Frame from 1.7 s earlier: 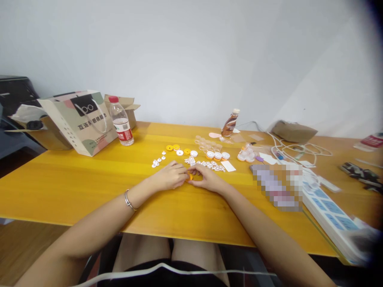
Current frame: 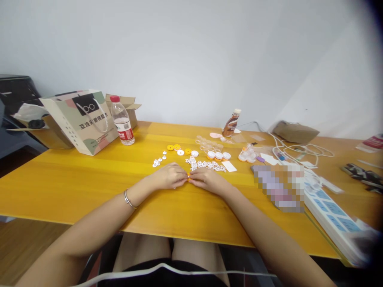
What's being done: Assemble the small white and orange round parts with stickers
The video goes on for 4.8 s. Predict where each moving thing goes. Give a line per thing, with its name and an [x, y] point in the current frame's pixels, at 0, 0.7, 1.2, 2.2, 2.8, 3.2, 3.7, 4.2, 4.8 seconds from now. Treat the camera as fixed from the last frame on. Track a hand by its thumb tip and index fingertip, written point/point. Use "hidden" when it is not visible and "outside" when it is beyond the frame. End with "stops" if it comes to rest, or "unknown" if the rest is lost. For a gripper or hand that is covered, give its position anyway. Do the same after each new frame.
orange round base: [189, 179] [189, 179] [189, 177] [190, 174] [187, 171] [188, 171] [189, 171] [189, 170] [191, 168]
left hand: [186, 181]/[188, 180] [186, 182]/[189, 180] [189, 176]/[188, 177] [188, 172]/[191, 172] [190, 174]/[187, 168] [176, 176]/[176, 173] [170, 179]/[172, 179] [178, 170]/[178, 172] [188, 169]/[190, 164]
right hand: [191, 181]/[188, 182] [191, 181]/[189, 183] [191, 181]/[188, 182] [191, 171]/[193, 169] [188, 172]/[191, 171] [190, 170]/[192, 169] [190, 170]/[192, 168] stops

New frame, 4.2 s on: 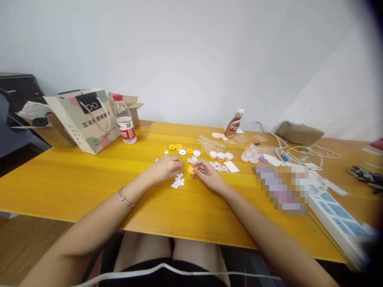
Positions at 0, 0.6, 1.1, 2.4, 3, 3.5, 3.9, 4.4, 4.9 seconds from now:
left hand: [180, 170]/[180, 172] [190, 168]/[192, 164] [189, 170]/[189, 170] [178, 175]/[180, 176] [176, 170]/[179, 174] [174, 174]/[177, 174] [176, 168]/[178, 172] [183, 169]/[181, 169] [188, 170]/[189, 172]
right hand: [193, 169]/[195, 167] [193, 172]/[193, 165] [191, 172]/[192, 167] [188, 178]/[189, 173] [190, 174]/[193, 170] [190, 175]/[191, 169] stops

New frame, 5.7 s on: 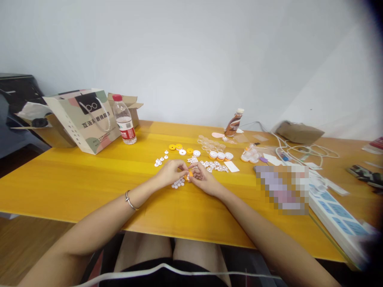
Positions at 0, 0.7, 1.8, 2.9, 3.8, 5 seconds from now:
orange round base: [190, 175] [193, 169] [205, 158] [193, 170] [191, 171] hidden
white round cap: [197, 153] [197, 153] [191, 152] [191, 167] [189, 170] [193, 185]
left hand: [188, 172]/[186, 173] [189, 165]/[187, 165] [189, 150]/[188, 152] [195, 170]/[192, 165] [189, 174]/[190, 168] [194, 192]/[196, 186]
right hand: [188, 176]/[190, 170] [193, 172]/[193, 164] [203, 161]/[204, 154] [190, 173]/[193, 165] [190, 176]/[192, 168] [212, 159]/[213, 158]

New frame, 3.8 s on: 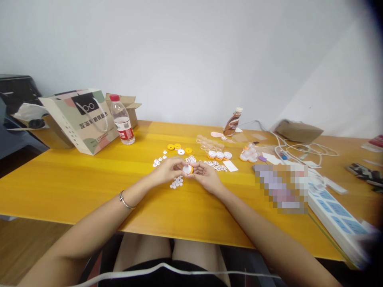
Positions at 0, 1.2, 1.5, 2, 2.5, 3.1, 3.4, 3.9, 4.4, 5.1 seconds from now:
orange round base: [189, 171] hidden hidden [198, 194] stops
white round cap: [187, 170] [192, 185] [197, 190] stops
small printed round sticker piece: hidden hidden hidden hidden [200, 164] [192, 166] stops
left hand: [187, 174]/[188, 168] [192, 192]/[195, 186] [199, 193]/[202, 182] [193, 174]/[195, 174] [191, 170]/[190, 171] [191, 167]/[194, 163] [191, 167]/[193, 162] [191, 168]/[195, 162] [192, 168]/[192, 162] [190, 165]/[190, 164]
right hand: [188, 176]/[190, 168] [210, 159]/[212, 158] [206, 167]/[209, 165] [204, 169]/[204, 167] [201, 165]/[200, 163] [193, 166]/[195, 166] [193, 166]/[195, 166] [194, 166]/[194, 165] stops

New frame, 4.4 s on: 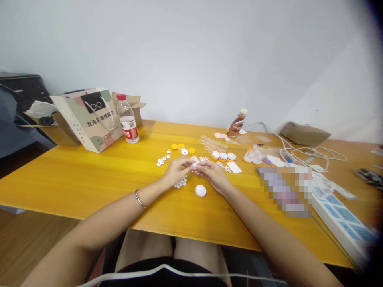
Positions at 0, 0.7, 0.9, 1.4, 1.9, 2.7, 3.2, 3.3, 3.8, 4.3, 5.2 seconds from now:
small printed round sticker piece: hidden [193, 170] [195, 169] [176, 172] [179, 173] [183, 164] [189, 169] [190, 169] [191, 166] hidden hidden
left hand: [196, 168]/[196, 162] [194, 165]/[194, 164] [195, 165]/[196, 163] [179, 169]/[178, 168] [182, 170]/[180, 171] [188, 168]/[183, 167] [190, 174]/[190, 169] [190, 171]/[190, 166] [192, 167]/[193, 163] stops

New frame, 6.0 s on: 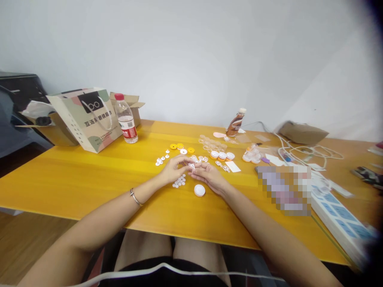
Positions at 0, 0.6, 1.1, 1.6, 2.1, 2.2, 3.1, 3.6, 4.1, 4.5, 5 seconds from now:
white round cap: [199, 190] [199, 190] [199, 190] [199, 190] [199, 190] [199, 190] [197, 183] [197, 183] [200, 180] [200, 180] [198, 175]
small printed round sticker piece: [192, 167] [191, 171] [190, 171] [191, 170] [192, 167] [193, 166] [196, 177] [197, 179] [200, 179] [200, 178] [198, 173]
clear plastic cover: hidden hidden hidden hidden hidden hidden hidden hidden hidden [208, 147] [196, 150]
left hand: [192, 167]/[194, 163] [188, 172]/[198, 168] [185, 171]/[191, 170] [187, 171]/[193, 168] [193, 168]/[194, 164] [193, 167]/[193, 164] [197, 180]/[198, 179] [197, 181]/[200, 182] [199, 155]/[201, 151] [206, 149]/[211, 144] [197, 147]/[195, 143]
right hand: [193, 171]/[195, 168] [192, 174]/[191, 169] [192, 175]/[192, 170] [192, 171]/[194, 169] [194, 170]/[194, 168] [195, 168]/[193, 166] [195, 188]/[197, 181] [194, 188]/[195, 181] [201, 188]/[197, 178] [202, 187]/[196, 177] [199, 180]/[196, 175]

